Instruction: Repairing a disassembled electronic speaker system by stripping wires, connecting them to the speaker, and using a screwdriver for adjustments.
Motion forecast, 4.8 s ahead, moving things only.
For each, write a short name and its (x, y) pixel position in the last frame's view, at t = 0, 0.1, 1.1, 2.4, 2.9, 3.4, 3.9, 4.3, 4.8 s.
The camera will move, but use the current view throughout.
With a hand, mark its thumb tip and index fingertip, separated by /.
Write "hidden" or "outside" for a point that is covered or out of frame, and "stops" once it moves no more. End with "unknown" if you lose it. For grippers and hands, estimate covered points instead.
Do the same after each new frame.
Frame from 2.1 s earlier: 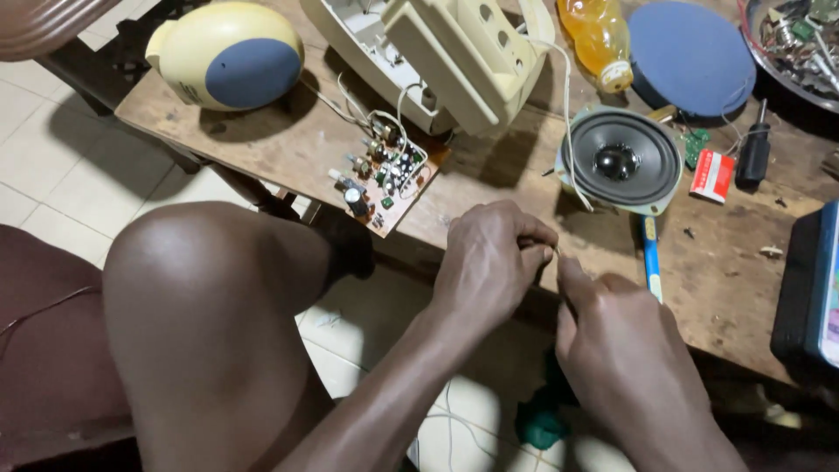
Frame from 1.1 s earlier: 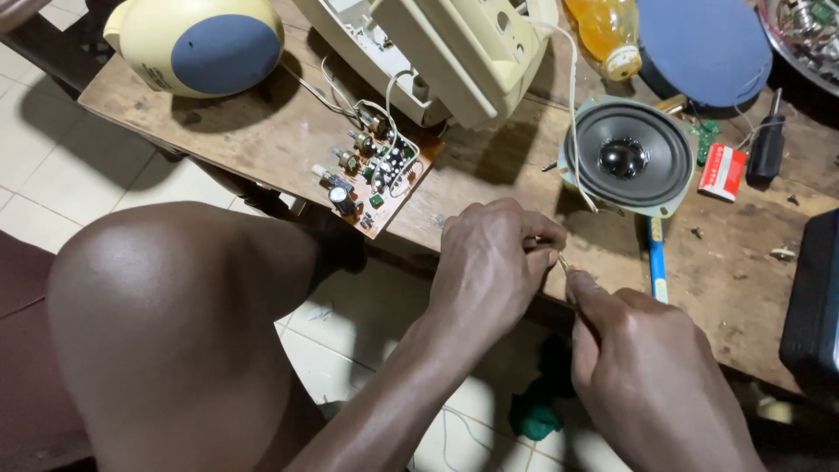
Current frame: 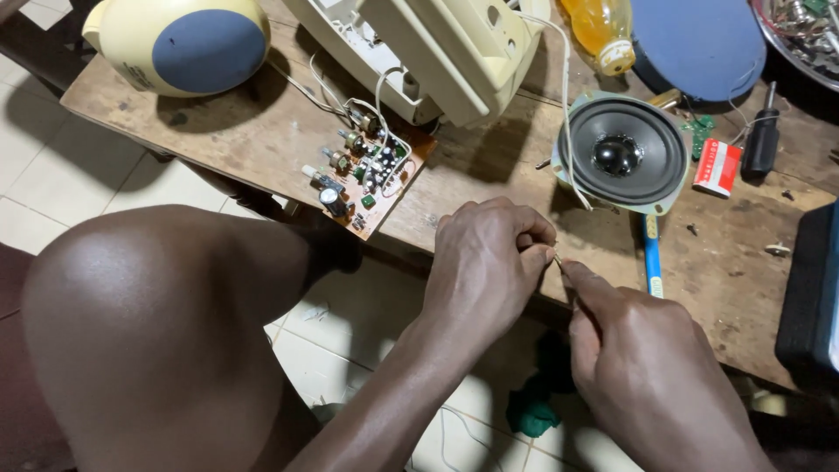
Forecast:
clear-handled tester screwdriver: (560, 262) (560, 263) (563, 250) hidden (572, 261) (561, 262) (578, 269) (593, 275) (624, 295)
left hand: (549, 251)/(552, 241) (546, 250)/(553, 240) (548, 247)/(554, 237) (548, 244)/(557, 242) (546, 238)/(555, 236) (545, 247)/(556, 246) (543, 246)/(554, 242) (568, 255)/(570, 229) (571, 249)/(573, 236)
right hand: (579, 315)/(561, 274) (584, 318)/(563, 281) (579, 303)/(567, 282) (583, 305)/(570, 290) (603, 303)/(579, 271) (591, 307)/(564, 296) (585, 305)/(569, 297) (599, 291)/(572, 253) (604, 297)/(596, 267)

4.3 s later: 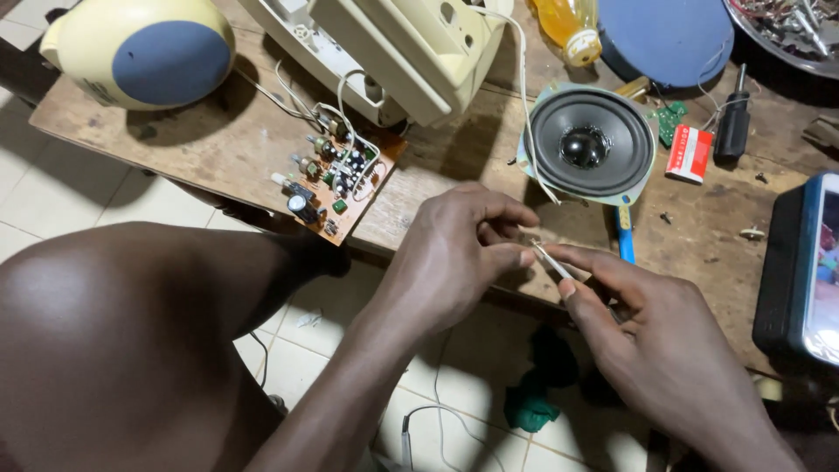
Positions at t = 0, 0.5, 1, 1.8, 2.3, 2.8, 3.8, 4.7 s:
clear-handled tester screwdriver: (561, 271) (590, 291) (583, 279) (599, 289) (580, 269) (586, 270) (574, 266) (599, 314)
left hand: (533, 253)/(535, 226) (533, 247)/(537, 233) (531, 241)/(538, 230) (532, 234)/(534, 234) (522, 221)/(534, 232) (548, 225)/(546, 228) (543, 212)/(554, 239) (545, 215)/(556, 235)
right hand: (567, 287)/(541, 250) (570, 293)/(561, 264) (578, 295)/(570, 259) (583, 295)/(575, 265) (586, 295)/(577, 258) (605, 272)/(564, 277) (585, 278)/(552, 278) (601, 274)/(561, 287)

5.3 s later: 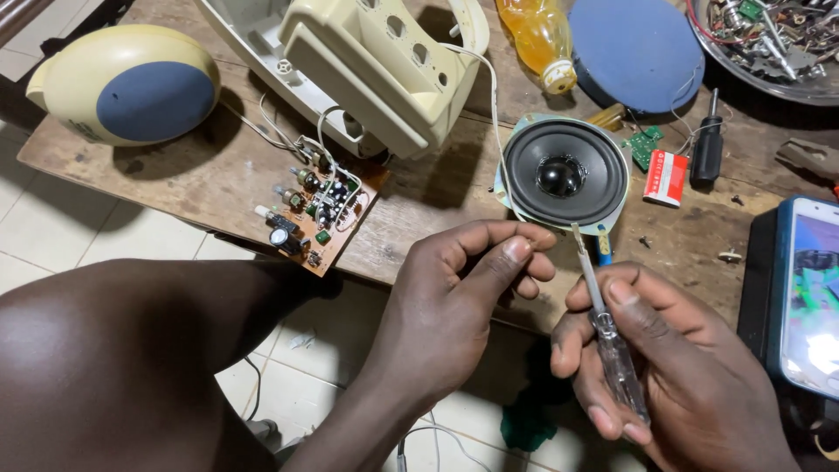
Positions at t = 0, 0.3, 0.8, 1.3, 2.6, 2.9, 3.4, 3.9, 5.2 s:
clear-handled tester screwdriver: (607, 330) (606, 330) (601, 333) (593, 330) (563, 301) (577, 317) (593, 311) (591, 312) (535, 312)
left hand: (523, 243)/(553, 241) (532, 243)/(538, 255) (530, 241)/(543, 248) (469, 243)/(490, 217) (512, 242)/(518, 254) (517, 230)/(500, 259) (531, 263)/(535, 255) (516, 275)/(530, 262) (506, 232)/(525, 241)
right hand: (613, 289)/(572, 305) (610, 284)/(571, 303) (607, 290)/(564, 310) (596, 288)/(555, 309) (554, 317)/(559, 297) (551, 313)/(565, 297) (562, 304)/(577, 293) (577, 301)/(583, 303) (520, 321)/(530, 303)

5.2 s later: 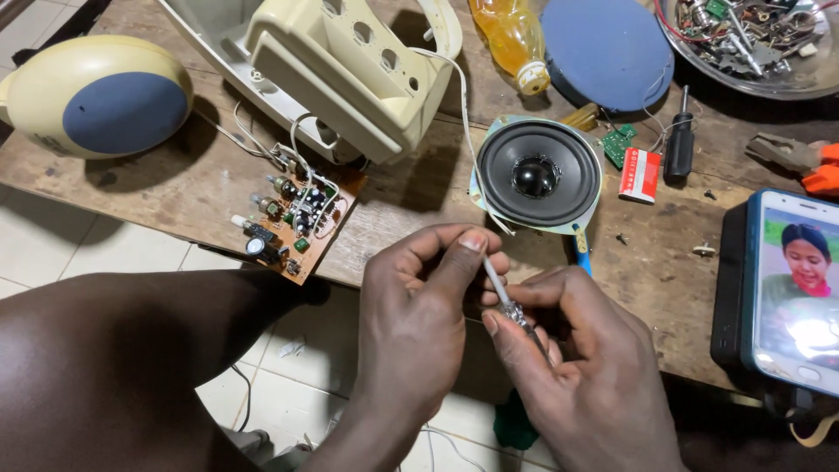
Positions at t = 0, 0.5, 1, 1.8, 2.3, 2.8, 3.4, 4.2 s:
clear-handled tester screwdriver: (513, 312) (547, 371) (506, 288) (503, 311) (548, 312) (556, 314) (555, 314) (555, 321)
left hand: (479, 234)/(500, 242) (508, 249)/(524, 278) (487, 242)/(509, 259) (483, 236)/(467, 254) (461, 231)/(487, 230) (489, 246)/(475, 256) (481, 248)/(479, 245) (513, 284)/(510, 243)
right hand: (498, 322)/(507, 304) (528, 302)/(508, 347) (509, 303)/(492, 347) (512, 325)/(502, 378) (516, 317)/(522, 329) (523, 312)/(530, 330) (524, 311)/(525, 325) (518, 313)/(519, 305)

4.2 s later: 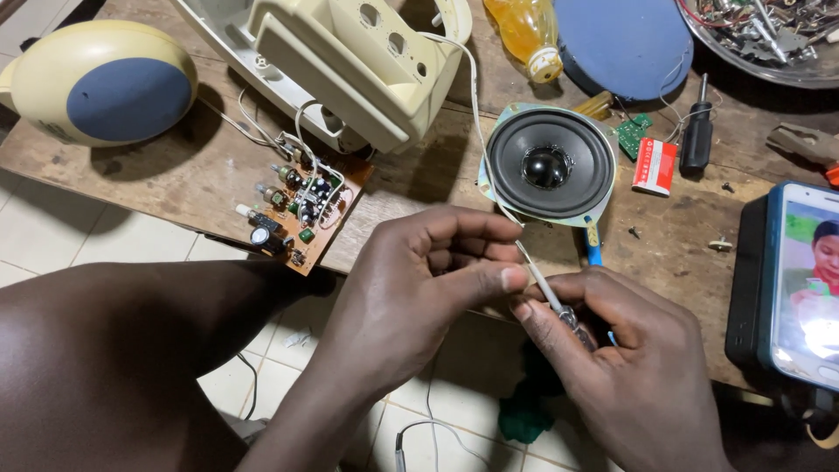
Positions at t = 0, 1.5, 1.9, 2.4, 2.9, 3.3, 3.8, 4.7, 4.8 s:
clear-handled tester screwdriver: (565, 315) (567, 346) (564, 343) (530, 280) (563, 346) (555, 351) (556, 349) (569, 340) (569, 340)
left hand: (522, 277)/(520, 235) (483, 213)/(498, 235) (515, 251)/(522, 233) (510, 255)/(512, 268) (521, 241)/(528, 235) (522, 250)/(529, 263) (507, 241)/(507, 253) (507, 249)/(531, 231) (535, 264)/(546, 239)
right hand: (527, 306)/(527, 299) (559, 297)/(504, 318) (565, 285)/(509, 299) (538, 300)/(506, 298) (562, 290)/(515, 315) (547, 293)/(508, 324) (551, 289)/(509, 325) (566, 285)/(524, 285) (567, 281)/(534, 293)

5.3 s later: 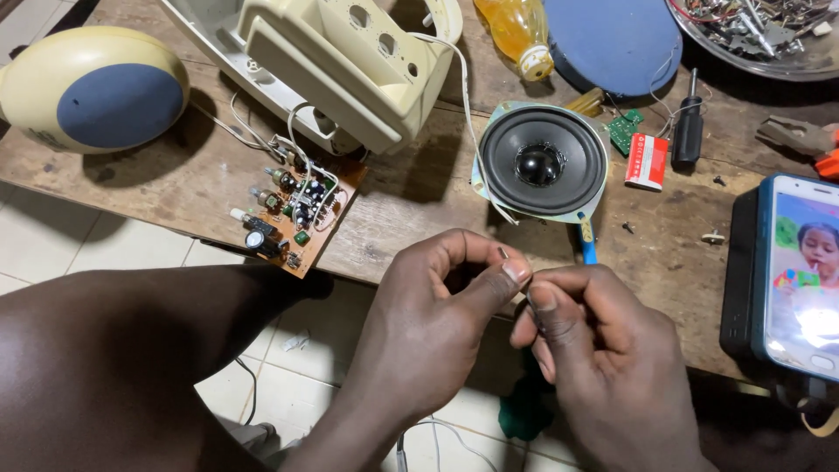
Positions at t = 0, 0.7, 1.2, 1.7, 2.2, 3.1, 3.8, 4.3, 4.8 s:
clear-handled tester screwdriver: (527, 291) (511, 291) (561, 346) (562, 302) (573, 337) (584, 326) (551, 349) (528, 302) (561, 313)
left hand: (521, 263)/(519, 274) (509, 231)/(466, 284) (496, 230)/(500, 239) (534, 263)/(531, 269) (525, 255)/(531, 264) (474, 212)/(478, 238) (526, 255)/(545, 276) (523, 252)/(531, 271) (537, 263)/(583, 276)
right hand: (538, 294)/(522, 296) (523, 306)/(520, 316) (545, 303)/(538, 293) (528, 313)/(548, 281) (562, 294)/(531, 293) (556, 286)/(552, 275) (533, 304)/(508, 317) (521, 305)/(521, 289) (574, 311)/(586, 375)

